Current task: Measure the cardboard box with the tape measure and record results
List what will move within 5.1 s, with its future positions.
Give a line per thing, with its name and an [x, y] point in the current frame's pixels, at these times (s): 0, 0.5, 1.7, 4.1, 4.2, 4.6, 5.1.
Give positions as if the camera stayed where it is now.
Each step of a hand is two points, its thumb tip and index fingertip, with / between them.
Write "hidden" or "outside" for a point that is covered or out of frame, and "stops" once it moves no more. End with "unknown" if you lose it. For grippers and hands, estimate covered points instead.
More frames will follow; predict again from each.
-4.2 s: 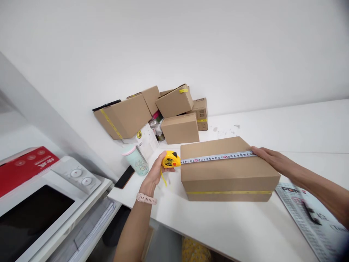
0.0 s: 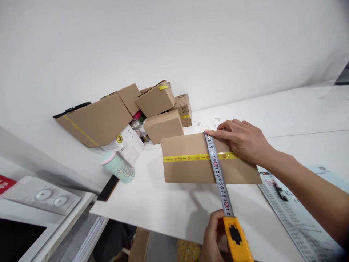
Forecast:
yellow tape measure: [237, 239] [230, 215] [222, 207] hidden [197, 209] [183, 153] [181, 152]
black and clear pen: [280, 190] [280, 190] [280, 190] [280, 190] [280, 190] [289, 172] [335, 157]
left hand: outside/[231, 215] [249, 241]/[223, 193] [238, 229]/[215, 192] unknown
right hand: [227, 133]/[206, 134] [229, 134]/[207, 135] [227, 137]/[207, 136] [285, 185]/[287, 194] [278, 168]/[290, 176] [276, 162]/[265, 160] [299, 148]/[283, 156]

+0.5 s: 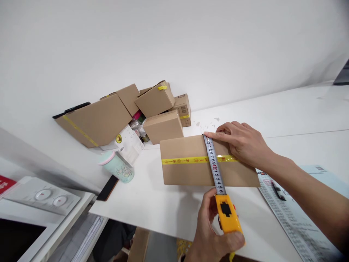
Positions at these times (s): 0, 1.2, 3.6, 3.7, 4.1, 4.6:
yellow tape measure: [227, 215] [220, 207] hidden [195, 209] [182, 153] [180, 152]
black and clear pen: [277, 189] [277, 189] [277, 189] [277, 189] [286, 171] [330, 156]
left hand: [246, 240]/[222, 193] [235, 228]/[213, 192] unknown
right hand: [227, 134]/[205, 135] [225, 137]/[206, 136] [282, 184]/[283, 193] [276, 168]/[287, 176] [274, 162]/[264, 159] [296, 148]/[281, 156]

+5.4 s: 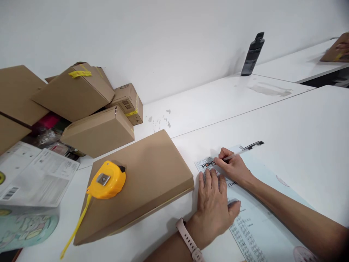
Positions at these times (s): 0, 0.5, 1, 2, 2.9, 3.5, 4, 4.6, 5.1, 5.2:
black and clear pen: [239, 153] [238, 155] [237, 156] [238, 155] [239, 155] [240, 154] [241, 154] [240, 154] [230, 164] [226, 165]
left hand: [242, 201]/[222, 175] [242, 200]/[222, 175] [242, 200]/[222, 175] [242, 201]/[222, 175] [242, 200]/[222, 175] [242, 201]/[222, 176] [242, 201]/[222, 176] [242, 201]/[222, 176] [242, 201]/[223, 176] [241, 202]/[228, 179]
right hand: [213, 159]/[223, 162] [213, 160]/[223, 165] [213, 160]/[223, 165] [214, 160]/[223, 164] [215, 160]/[224, 164] [216, 160]/[225, 164] [217, 159]/[225, 163] [217, 159]/[226, 163] [225, 153]/[217, 151] [227, 154]/[214, 149]

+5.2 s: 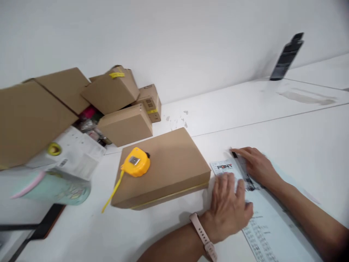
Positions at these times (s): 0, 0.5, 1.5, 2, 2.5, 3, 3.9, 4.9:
yellow tape measure: [136, 162] [138, 162] [109, 171] [108, 169] [106, 171] [176, 252] [189, 236] [161, 250]
cardboard box with yellow tape stripe: [162, 168] [162, 168] [162, 168] [162, 168] [162, 168] [162, 168] [162, 168] [166, 178]
left hand: [256, 205]/[244, 182] [147, 164]/[130, 153] [89, 169]/[105, 169] [97, 161]/[108, 166] [90, 163]/[102, 166] outside/[181, 245] outside/[190, 224] [135, 247]/[149, 222]
right hand: [244, 159]/[231, 152] [241, 154]/[235, 148] [193, 136]/[205, 150] unknown

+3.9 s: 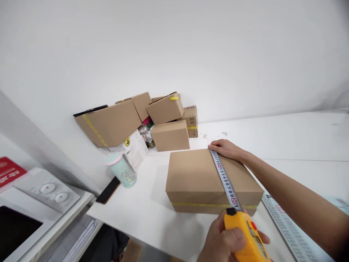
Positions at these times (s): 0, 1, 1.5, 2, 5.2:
yellow tape measure: [245, 235] [202, 248] [178, 226] [169, 210] hidden
cardboard box with yellow tape stripe: [212, 181] [213, 183] [213, 186] [217, 195] [206, 180]
left hand: [239, 236]/[247, 224] [192, 225]/[194, 217] [190, 232]/[177, 211] [182, 210]/[162, 190] unknown
right hand: [207, 147]/[213, 154] [202, 149]/[212, 157] [202, 151]/[213, 157] [204, 155]/[215, 158] [221, 173]/[204, 150]

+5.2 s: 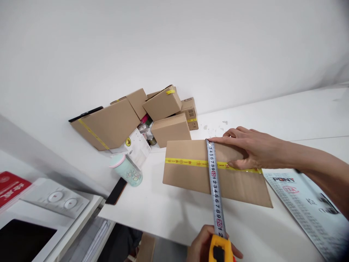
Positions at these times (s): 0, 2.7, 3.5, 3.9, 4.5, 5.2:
yellow tape measure: hidden [195, 209] [194, 154] [195, 160] stops
black and clear pen: [324, 199] [324, 199] outside [335, 175] outside [340, 171]
right hand: [228, 162]/[208, 141] [344, 199]/[342, 204] [316, 160]/[317, 167] [302, 165]/[293, 164] [297, 172]/[311, 183] [293, 173]/[307, 184]

